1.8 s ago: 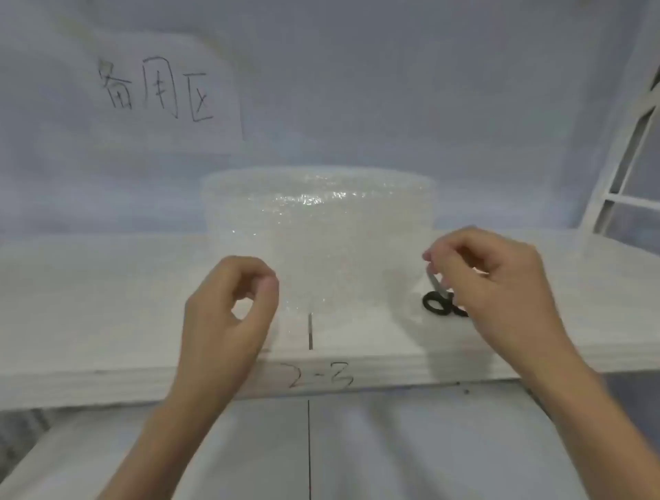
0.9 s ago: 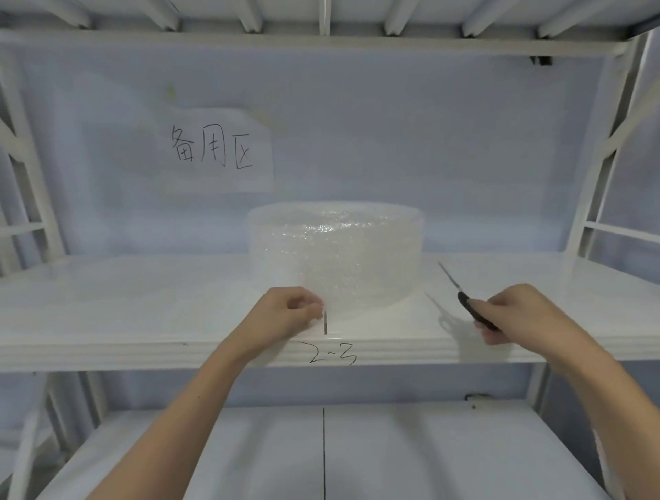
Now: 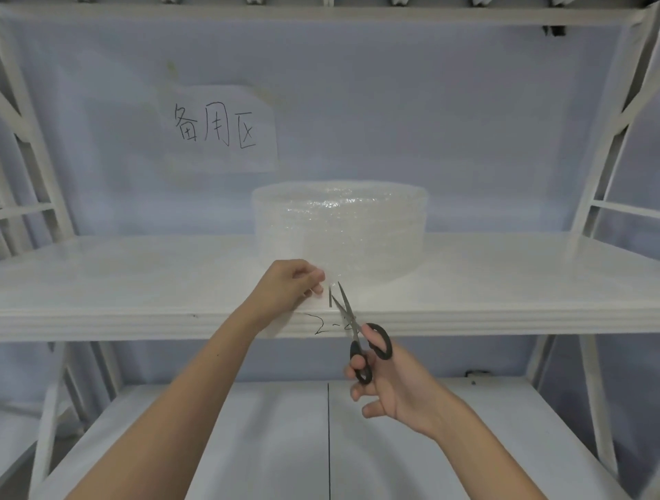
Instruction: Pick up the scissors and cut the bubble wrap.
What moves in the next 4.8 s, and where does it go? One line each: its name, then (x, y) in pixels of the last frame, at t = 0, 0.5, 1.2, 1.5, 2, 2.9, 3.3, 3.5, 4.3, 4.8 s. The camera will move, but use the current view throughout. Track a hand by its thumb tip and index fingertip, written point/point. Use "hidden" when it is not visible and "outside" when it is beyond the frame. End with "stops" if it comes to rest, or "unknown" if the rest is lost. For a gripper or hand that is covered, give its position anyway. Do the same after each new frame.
black-handled scissors: (355, 327) (341, 306) (343, 306) (344, 307) (342, 309) (338, 294) (336, 291) (334, 292) (328, 273) (327, 276)
left hand: (321, 271)/(323, 281) (323, 273)/(320, 278) (328, 277)/(324, 283) (328, 282)/(322, 284) (326, 282)/(322, 285) (329, 291)/(323, 293) (327, 272)/(323, 291) (320, 261)/(320, 283) (322, 268)/(318, 286) (305, 230)/(305, 261)
right hand: (355, 327)/(359, 368) (342, 308)/(341, 342) (341, 322)/(351, 348) (342, 318)/(352, 345) (341, 320)/(351, 348) (339, 297)/(342, 335) (331, 299)/(344, 329) (329, 299)/(343, 330) (333, 273)/(333, 315) (316, 282)/(333, 313)

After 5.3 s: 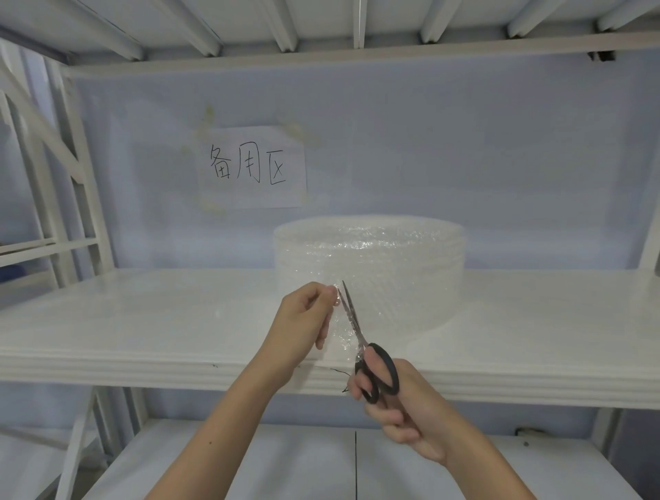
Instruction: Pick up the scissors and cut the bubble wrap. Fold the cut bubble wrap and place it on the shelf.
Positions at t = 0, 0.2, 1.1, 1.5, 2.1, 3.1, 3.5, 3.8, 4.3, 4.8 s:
black-handled scissors: (362, 341) (359, 327) (355, 299) (353, 291) (353, 285) (487, 299) (475, 323) stops
small clear bubble wrap strip: hidden hidden hidden hidden (339, 320) (340, 306) (337, 306) (324, 305) (277, 316) (270, 314)
left hand: (332, 288)/(336, 310) (337, 288)/(340, 311) (345, 296)/(347, 318) (345, 299)/(344, 324) (343, 310)/(347, 331) (332, 287)/(344, 306) (329, 287)/(341, 304) (321, 290)/(334, 296) (283, 293)/(290, 284) (279, 304)/(288, 294)
right hand: (356, 350)/(368, 389) (353, 330)/(362, 374) (353, 304)/(355, 344) (346, 295)/(349, 334) (344, 290)/(359, 328) (485, 307)/(488, 331) (492, 313)/(503, 324) (349, 308)/(347, 310) (290, 310)/(290, 317) (290, 299)/(284, 300)

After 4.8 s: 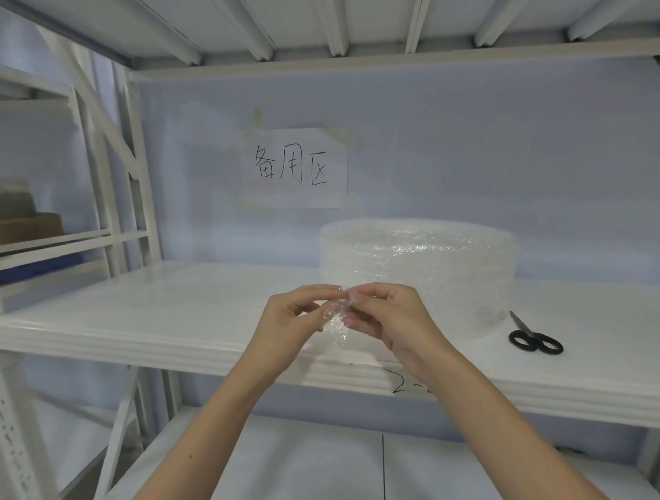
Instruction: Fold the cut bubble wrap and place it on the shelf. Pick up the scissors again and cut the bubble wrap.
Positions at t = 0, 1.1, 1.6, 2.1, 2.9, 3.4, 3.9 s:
black-handled scissors: (531, 335) (531, 335) (531, 335) (531, 335) (531, 335) (533, 336) (551, 338)
small clear bubble wrap strip: (337, 311) (313, 315) (284, 311) (229, 313) (242, 318) (252, 322) (252, 322)
left hand: (340, 302)/(349, 293) (317, 312)/(318, 312) (280, 312)/(285, 311) (222, 316)/(218, 325) (325, 298)/(329, 310) (409, 317)/(416, 325) (419, 332)/(429, 330)
right hand: (349, 298)/(342, 299) (326, 292)/(319, 297) (296, 291)/(294, 293) (243, 302)/(249, 302) (419, 306)/(434, 341) (536, 323)/(574, 342) (552, 341)/(583, 340)

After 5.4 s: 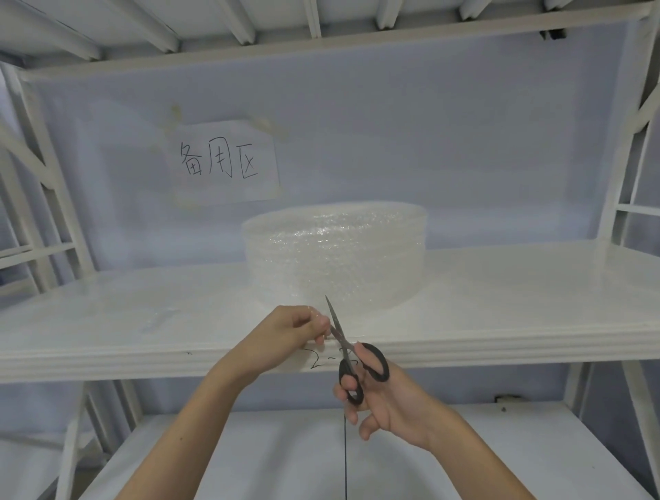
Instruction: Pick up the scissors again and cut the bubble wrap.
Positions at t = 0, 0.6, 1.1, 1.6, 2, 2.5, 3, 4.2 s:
black-handled scissors: (345, 345) (341, 347) (340, 346) (340, 351) (331, 338) (334, 336) (330, 329) (328, 321)
left hand: (327, 316)/(323, 342) (326, 316)/(322, 339) (327, 317)/(324, 341) (315, 304)/(317, 330) (318, 312)/(316, 335) (323, 316)/(321, 339) (302, 285)/(315, 332) (313, 291)/(314, 312)
right hand: (348, 346)/(351, 391) (335, 358)/(349, 388) (337, 353)/(349, 385) (338, 358)/(350, 390) (332, 345)/(339, 383) (331, 342)/(341, 379) (325, 336)/(336, 369) (320, 329)/(335, 366)

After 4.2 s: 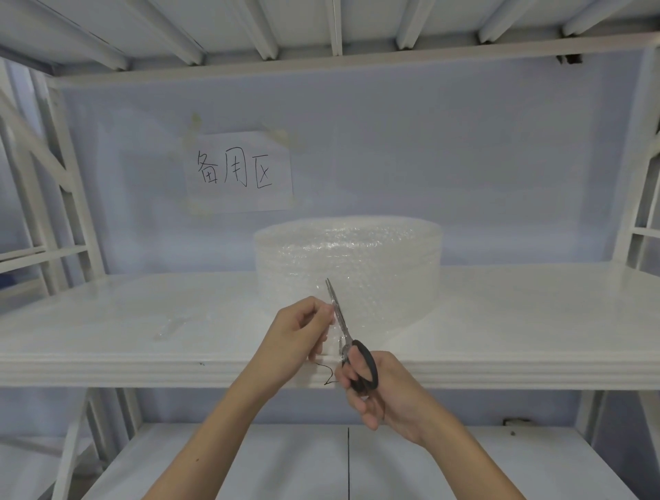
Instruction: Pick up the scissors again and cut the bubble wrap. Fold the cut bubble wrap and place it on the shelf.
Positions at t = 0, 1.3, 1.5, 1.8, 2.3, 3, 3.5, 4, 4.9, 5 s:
black-handled scissors: (349, 338) (349, 330) (350, 333) (347, 315) (344, 305) (341, 298) (359, 278) (466, 281) (461, 297) (461, 314)
left hand: (330, 306)/(331, 328) (327, 286)/(330, 311) (327, 287)/(329, 312) (335, 293)/(335, 316) (335, 302)/(335, 324) (332, 307)/(332, 332) (324, 312)/(330, 335) (316, 300)/(331, 302) stops
right hand: (340, 347)/(353, 385) (343, 338)/(352, 373) (346, 345)/(352, 378) (339, 316)/(346, 358) (336, 307)/(341, 351) (329, 304)/(344, 343) (344, 286)/(344, 319) (444, 290)/(452, 312) (463, 302)/(477, 323) (469, 310)/(479, 327)

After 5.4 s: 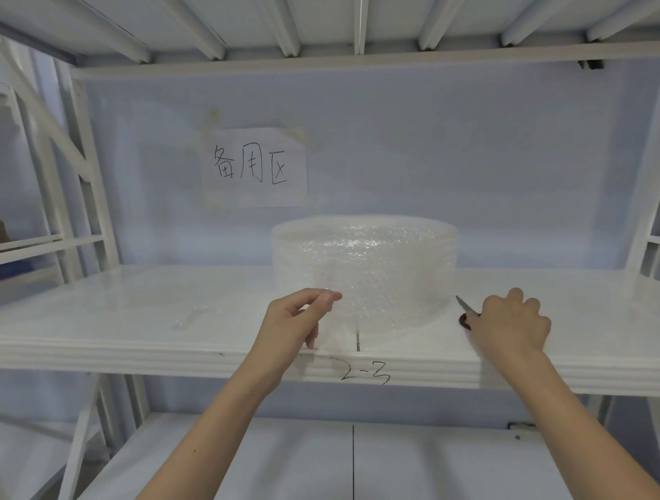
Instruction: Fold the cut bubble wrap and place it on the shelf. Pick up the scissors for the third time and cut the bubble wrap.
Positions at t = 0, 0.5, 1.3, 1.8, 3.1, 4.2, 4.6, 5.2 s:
black-handled scissors: (470, 314) (472, 315) (472, 315) (472, 315) (472, 315) (472, 315) (472, 315) (481, 322)
small clear bubble wrap strip: (333, 308) (325, 311) (301, 317) (303, 322) (218, 314) hidden hidden (229, 315)
left hand: (328, 293)/(343, 296) (325, 296)/(339, 293) (306, 307)/(318, 295) (287, 327)/(321, 298) (209, 325)/(210, 311) (218, 317)/(231, 304) (337, 315)/(343, 311) (387, 336)/(399, 333)
right hand: (479, 311)/(496, 320) (331, 320)/(329, 313) (315, 311)/(306, 308) (319, 294)/(308, 305) (229, 300)/(237, 290) (271, 307)/(270, 324) (472, 298)/(476, 306) (476, 323)/(506, 325)

